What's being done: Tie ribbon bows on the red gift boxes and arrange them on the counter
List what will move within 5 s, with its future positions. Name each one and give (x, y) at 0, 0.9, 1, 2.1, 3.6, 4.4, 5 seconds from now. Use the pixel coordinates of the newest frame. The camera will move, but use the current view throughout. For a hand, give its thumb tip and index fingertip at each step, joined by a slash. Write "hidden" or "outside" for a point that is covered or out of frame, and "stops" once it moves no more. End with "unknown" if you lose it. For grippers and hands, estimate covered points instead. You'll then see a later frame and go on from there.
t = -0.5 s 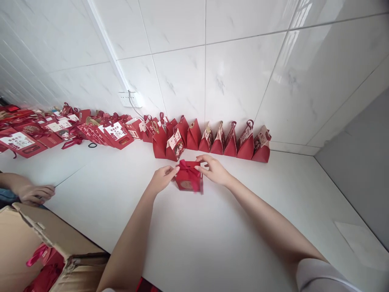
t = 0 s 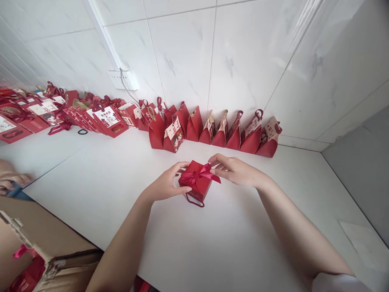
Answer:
red gift box with satin bow and cord handles: (196, 181) (197, 185) (197, 185) (202, 191) stops
left hand: (190, 187)/(192, 164) (188, 185)/(175, 192) (188, 188)/(175, 193) (192, 193)/(188, 206) (193, 194)/(193, 208) (192, 191)/(187, 200) (194, 200)/(194, 207)
right hand: (213, 171)/(210, 167) (208, 187)/(214, 191) (209, 188)/(215, 193) (209, 180)/(219, 183) (211, 181)/(221, 183) (210, 181)/(219, 184) (208, 179)/(219, 182)

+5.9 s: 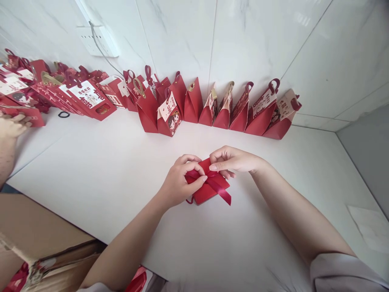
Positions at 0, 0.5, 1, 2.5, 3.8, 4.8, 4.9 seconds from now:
left hand: (204, 177)/(205, 178) (195, 166)/(195, 167) (196, 172)/(191, 173) (199, 170)/(190, 179) (197, 168)/(194, 181) (203, 185)/(191, 184) (201, 176)/(191, 183)
right hand: (210, 169)/(218, 172) (223, 155)/(228, 164) (223, 202)/(229, 204) (229, 197)/(239, 206) (232, 185)/(247, 196) (221, 177)/(230, 190) (223, 176)/(229, 190)

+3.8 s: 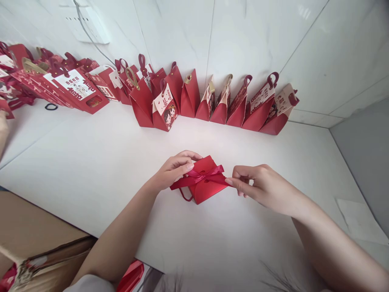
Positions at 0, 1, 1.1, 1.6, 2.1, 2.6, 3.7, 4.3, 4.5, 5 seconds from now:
white paper tissue: (358, 220) (358, 220) (358, 220) (358, 220) hidden hidden (329, 129) (351, 179) stops
left hand: (193, 164)/(189, 177) (199, 180)/(187, 179) (197, 171)/(187, 179) (194, 170)/(185, 179) (199, 158)/(195, 161) (198, 155)/(195, 158) (192, 157)/(191, 160) (197, 160)/(194, 159) (198, 160)/(196, 160) (200, 160)/(197, 161)
right hand: (228, 180)/(242, 192) (218, 173)/(226, 185) (219, 172)/(225, 185) (219, 174)/(223, 182) (333, 196)/(347, 186) (324, 198)/(333, 185) (299, 127)/(310, 122) (347, 231)/(361, 217) (353, 250)/(367, 234) (334, 265)/(367, 257)

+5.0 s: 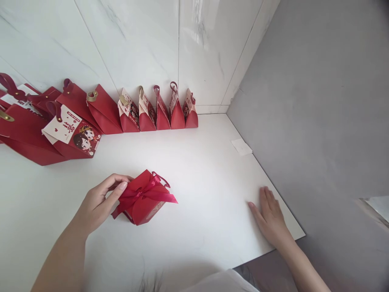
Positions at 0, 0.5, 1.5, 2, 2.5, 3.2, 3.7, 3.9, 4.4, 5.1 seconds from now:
red gift box with satin bow and cord handles: (142, 198) (143, 198) (149, 198) (149, 200) (147, 206) (122, 194) (125, 180) (128, 175) (131, 174) (132, 173)
white paper tissue: (241, 147) (241, 147) (272, 198) (257, 166) (257, 175) stops
left hand: (128, 183)/(130, 183) (128, 183)/(131, 183) (134, 183)/(137, 182) (131, 184)/(135, 185) (148, 222)/(119, 184) (122, 213)/(101, 167) (103, 188)/(115, 171) (110, 186)/(115, 168) stops
right hand: (251, 206)/(261, 189) (235, 153)/(239, 144) (266, 208)/(272, 191) (244, 173)/(250, 162) (187, 193)/(184, 175) (139, 200)/(136, 151) (135, 182)/(133, 163) (139, 174)/(134, 166) (142, 172)/(136, 162) (143, 172)/(140, 161)

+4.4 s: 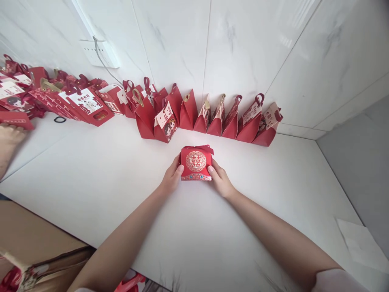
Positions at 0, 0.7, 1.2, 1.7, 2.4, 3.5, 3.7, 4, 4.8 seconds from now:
red gift box with satin bow and cord handles: (196, 163) (197, 163) (197, 163) (198, 160) (189, 154) (186, 159) (184, 159) (183, 159) (197, 177)
left hand: (182, 164)/(185, 152) (182, 164)/(185, 152) (183, 164)/(185, 153) (184, 164)/(178, 150) (178, 158)/(182, 153) (171, 156)/(189, 158) (169, 156)/(192, 161) (171, 157)/(193, 163) (179, 180)/(181, 167)
right hand: (208, 166)/(202, 154) (208, 166)/(205, 154) (208, 166)/(208, 153) (206, 168)/(219, 149) (205, 173)/(207, 153) (206, 173)/(209, 156) (207, 170)/(210, 158) (207, 170)/(209, 159) (208, 169)/(210, 168)

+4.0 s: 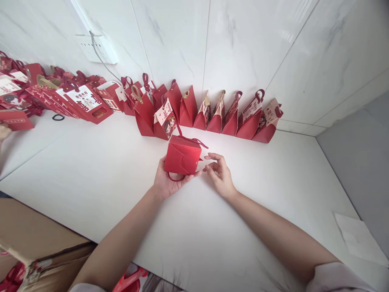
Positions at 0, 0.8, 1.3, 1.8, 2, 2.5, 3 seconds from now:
red gift box with satin bow and cord handles: (183, 156) (197, 173) (202, 170) (202, 177) (201, 175) (201, 175) (198, 171)
left hand: (170, 154)/(193, 160) (179, 177)/(181, 164) (154, 153)/(154, 161) (158, 159)/(161, 162) (166, 161)/(169, 153) (166, 158)/(173, 160) (190, 175)/(187, 151)
right hand: (207, 166)/(208, 156) (208, 166)/(210, 164) (246, 146)/(246, 148) (237, 155)/(235, 155) (237, 165)/(237, 169) (232, 183)/(222, 169) (227, 182)/(220, 153)

